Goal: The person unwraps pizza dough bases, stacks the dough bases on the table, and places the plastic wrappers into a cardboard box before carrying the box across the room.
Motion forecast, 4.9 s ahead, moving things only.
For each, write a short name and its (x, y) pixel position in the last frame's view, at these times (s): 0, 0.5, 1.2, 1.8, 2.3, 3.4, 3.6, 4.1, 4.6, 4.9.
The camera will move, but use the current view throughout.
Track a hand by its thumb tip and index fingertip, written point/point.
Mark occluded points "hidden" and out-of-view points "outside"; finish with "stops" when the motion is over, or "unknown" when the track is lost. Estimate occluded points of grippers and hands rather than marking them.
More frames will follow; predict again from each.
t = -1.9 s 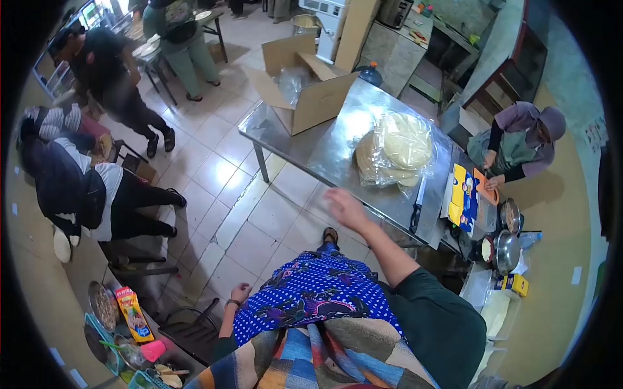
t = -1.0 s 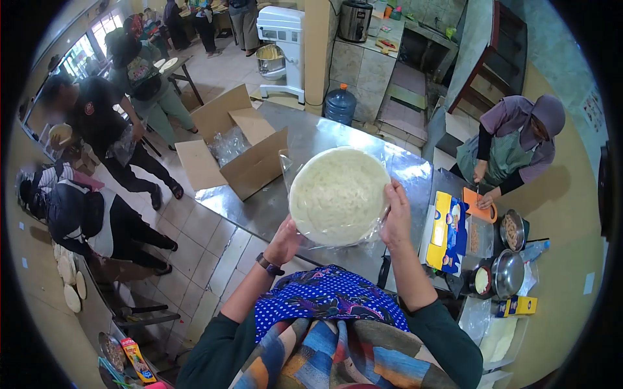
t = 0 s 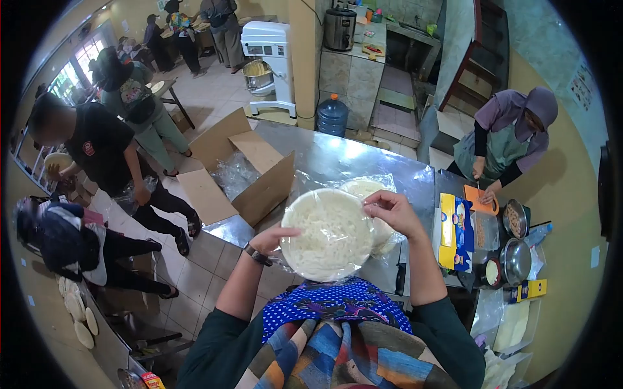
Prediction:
round pizza dough base: (326, 234) (333, 236) (305, 213) (299, 219) (307, 230) (426, 166) (420, 179) (415, 187) stops
round pizza dough base: (374, 209) (374, 209) (374, 209) (374, 209) (374, 209) (374, 209) (374, 209) (361, 209) (246, 238) (239, 251)
clear plastic wrapper: (326, 230) (331, 229) (309, 209) (303, 214) (303, 226) (299, 227) (295, 231) (276, 233) hidden hidden
clear plastic wrapper: (377, 207) (377, 207) (377, 207) (377, 207) (377, 207) (377, 207) (377, 207) (361, 209) (251, 238) (246, 251)
left hand: (286, 216)/(306, 215) (303, 225)/(313, 222) (280, 224)/(281, 210) (276, 229)/(275, 218) (281, 240)/(282, 225) (252, 239)/(264, 242) (237, 250)/(258, 249) (216, 249)/(230, 241) (225, 240)/(240, 226) (215, 258)/(230, 240)
right hand: (367, 214)/(365, 207) (368, 212)/(374, 207) (357, 208)/(363, 195) (347, 219)/(349, 216) (341, 229)/(341, 211) (425, 180)/(431, 171) (398, 186)/(403, 182) (388, 184)/(394, 179) (298, 274)/(286, 274) (294, 249)/(291, 236)

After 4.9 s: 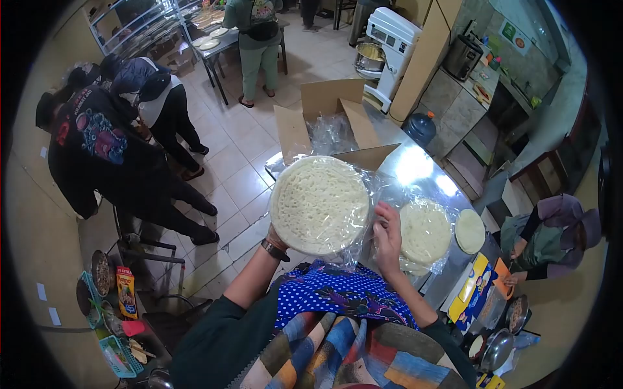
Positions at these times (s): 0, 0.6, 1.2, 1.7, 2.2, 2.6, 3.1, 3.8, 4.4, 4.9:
round pizza dough base: (320, 205) (326, 225) (309, 216) (282, 217) (273, 227) (298, 242) (328, 242) (481, 197) (465, 236) (465, 236)
round pizza dough base: (423, 230) (423, 230) (423, 230) (423, 230) (423, 230) (423, 230) (423, 230) (423, 230) (422, 231) (401, 195)
clear plastic wrapper: hidden hidden hidden hidden hidden hidden hidden (327, 209) (308, 219) (310, 224)
clear plastic wrapper: (324, 208) (328, 224) (318, 215) (295, 219) (281, 227) (300, 240) (328, 237) (325, 210) (308, 220) (310, 224)
clear plastic wrapper: (423, 231) (423, 231) (423, 231) (423, 231) (423, 231) (423, 231) (423, 231) (423, 231) (419, 232) (396, 198)
left hand: (284, 199)/(308, 190) (297, 208)/(305, 207) (270, 208)/(280, 202) (246, 216)/(252, 208) (240, 230)/(245, 222) (261, 234)/(276, 230) (300, 230)/(313, 223) (266, 196)/(280, 194) (286, 220)/(293, 215) (289, 225)/(301, 218)
right hand: (369, 229)/(372, 217) (364, 202)/(368, 179) (372, 197)/(383, 183) (351, 204)/(350, 200) (325, 222)/(319, 205) (321, 230)/(317, 212) (349, 230)/(350, 221) (492, 207)/(496, 204) (438, 220)/(451, 214) (423, 190)/(438, 167)

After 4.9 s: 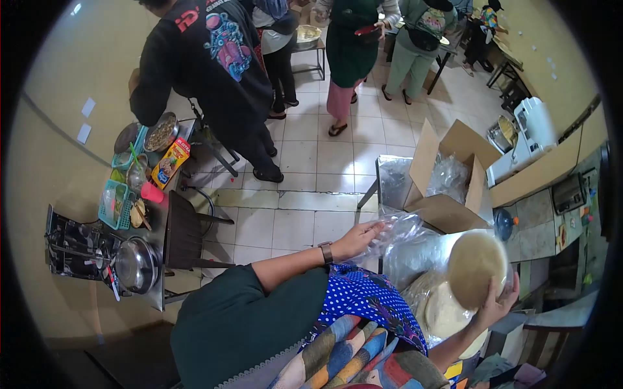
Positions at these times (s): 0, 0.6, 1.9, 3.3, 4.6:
round pizza dough base: (478, 269) (382, 219) (425, 221) (404, 211) (404, 234)
clear plastic wrapper: (474, 269) (380, 220) (424, 220) (403, 215) (408, 238)
left hand: (381, 224)/(389, 226) (374, 213)/(391, 217) (371, 185)/(407, 195) (382, 208)/(387, 203) (383, 232)/(392, 219)
right hand: (490, 278)/(510, 270) (399, 254)/(408, 230) (422, 261)/(452, 252) (424, 266)/(431, 258) (445, 262)/(452, 253)

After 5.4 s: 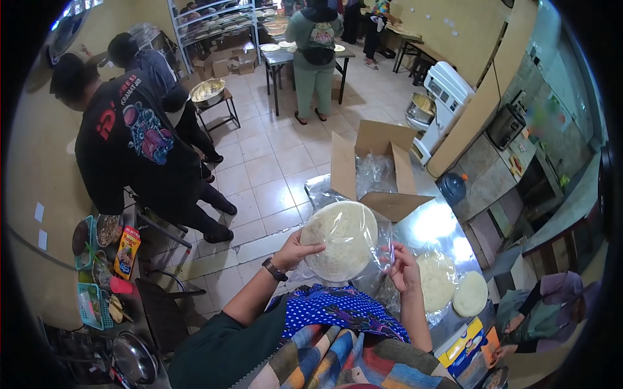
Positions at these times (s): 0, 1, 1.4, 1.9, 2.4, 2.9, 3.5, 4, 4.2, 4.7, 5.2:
round pizza dough base: (339, 241) (355, 254) (389, 257) (477, 288) (471, 291) stops
round pizza dough base: (432, 281) (432, 281) (432, 281) (432, 281) (445, 258) (334, 236) (333, 253) (303, 250) (309, 248) (323, 242) (321, 252)
clear plastic wrapper: hidden (308, 237) (340, 237) (356, 238) (334, 238) hidden hidden hidden hidden hidden hidden
clear plastic wrapper: (349, 243) (337, 247) (349, 238) (365, 237) (334, 238) hidden hidden hidden hidden hidden hidden
clear plastic wrapper: (432, 283) (432, 283) (432, 283) (432, 283) (447, 258) (334, 238) (336, 249) (314, 242) (318, 245) (326, 242) (321, 250)
left hand: (322, 248)/(324, 230) (296, 216)/(321, 215) (329, 226)/(341, 225) (313, 219)/(321, 214) (317, 226)/(323, 221) (324, 229)/(335, 225) (312, 220)/(330, 224) (283, 230)/(305, 227) (287, 227)/(305, 223) (290, 232)/(306, 227) (289, 228)/(309, 229)
right hand: (397, 252)/(394, 245) (383, 254)/(384, 244) (424, 267)/(427, 254) (473, 285)/(478, 283) (453, 262)/(464, 261) (348, 271)/(347, 249) (331, 239)/(325, 227) (343, 236)/(351, 219) (356, 227)/(357, 224) (355, 219)/(356, 214) (344, 218)/(348, 214)

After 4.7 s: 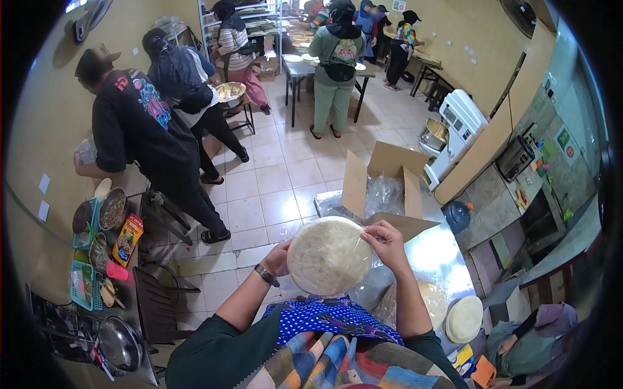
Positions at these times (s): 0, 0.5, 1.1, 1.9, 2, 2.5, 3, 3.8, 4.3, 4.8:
round pizza dough base: (329, 256) (327, 264) (320, 253) (305, 253) (310, 255) (307, 255) (325, 273) (377, 273) (488, 291) (465, 316)
clear plastic wrapper: hidden hidden hidden hidden hidden hidden hidden (321, 260) (348, 258) (342, 261)
clear plastic wrapper: (333, 256) (329, 262) (323, 254) (313, 252) (315, 256) (315, 256) (328, 271) (356, 267) (344, 258) (335, 261)
left hand: (299, 242)/(314, 240) (299, 238)/(317, 241) (284, 235)/(302, 234) (266, 236)/(284, 233) (274, 239)/(288, 236) (277, 241)/(287, 237) (302, 259)/(312, 253) (321, 244)/(334, 247) (311, 235)/(323, 237) (323, 246)/(328, 249)
right hand: (364, 237)/(366, 232) (355, 234)/(359, 231) (392, 230)/(402, 220) (382, 248)/(383, 244) (363, 257)/(365, 256) (367, 261)/(364, 254) (346, 270)/(348, 259) (401, 277)/(403, 267) (482, 299)/(490, 296) (441, 302)/(451, 302)

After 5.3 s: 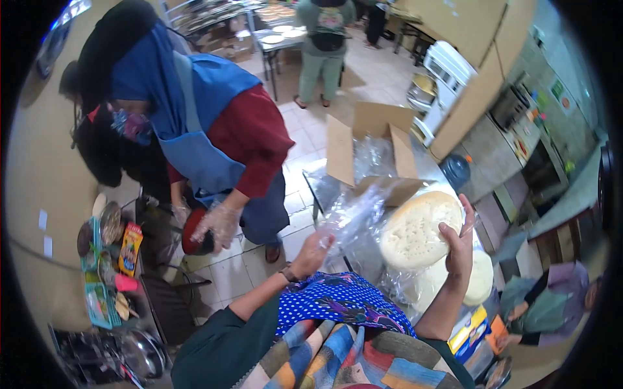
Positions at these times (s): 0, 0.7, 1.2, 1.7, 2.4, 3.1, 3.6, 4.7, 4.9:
round pizza dough base: (422, 230) (311, 220) (331, 249) (338, 193) (291, 230) (293, 239) (298, 233) (333, 250) (354, 241)
clear plastic wrapper: (350, 219) hidden hidden (288, 243) hidden hidden hidden hidden (294, 249)
clear plastic wrapper: (419, 232) (310, 224) (330, 247) (336, 191) (292, 233) (299, 237) (299, 235) (331, 244) (330, 239)
left hand: (333, 237)/(337, 224) (276, 233)/(294, 224) (295, 232)/(314, 228) (259, 214)/(287, 207) (267, 237)/(274, 227) (266, 252)/(266, 227) (274, 246)/(273, 222) (290, 222)/(312, 223) (288, 219)/(311, 218)
right hand: (443, 227)/(460, 197) (329, 220)/(344, 181) (329, 239)/(322, 189) (376, 206)/(376, 189) (331, 259)/(328, 253) (352, 215)/(357, 207) (347, 231)/(342, 229) (358, 245)/(360, 233) (378, 245)/(381, 230)

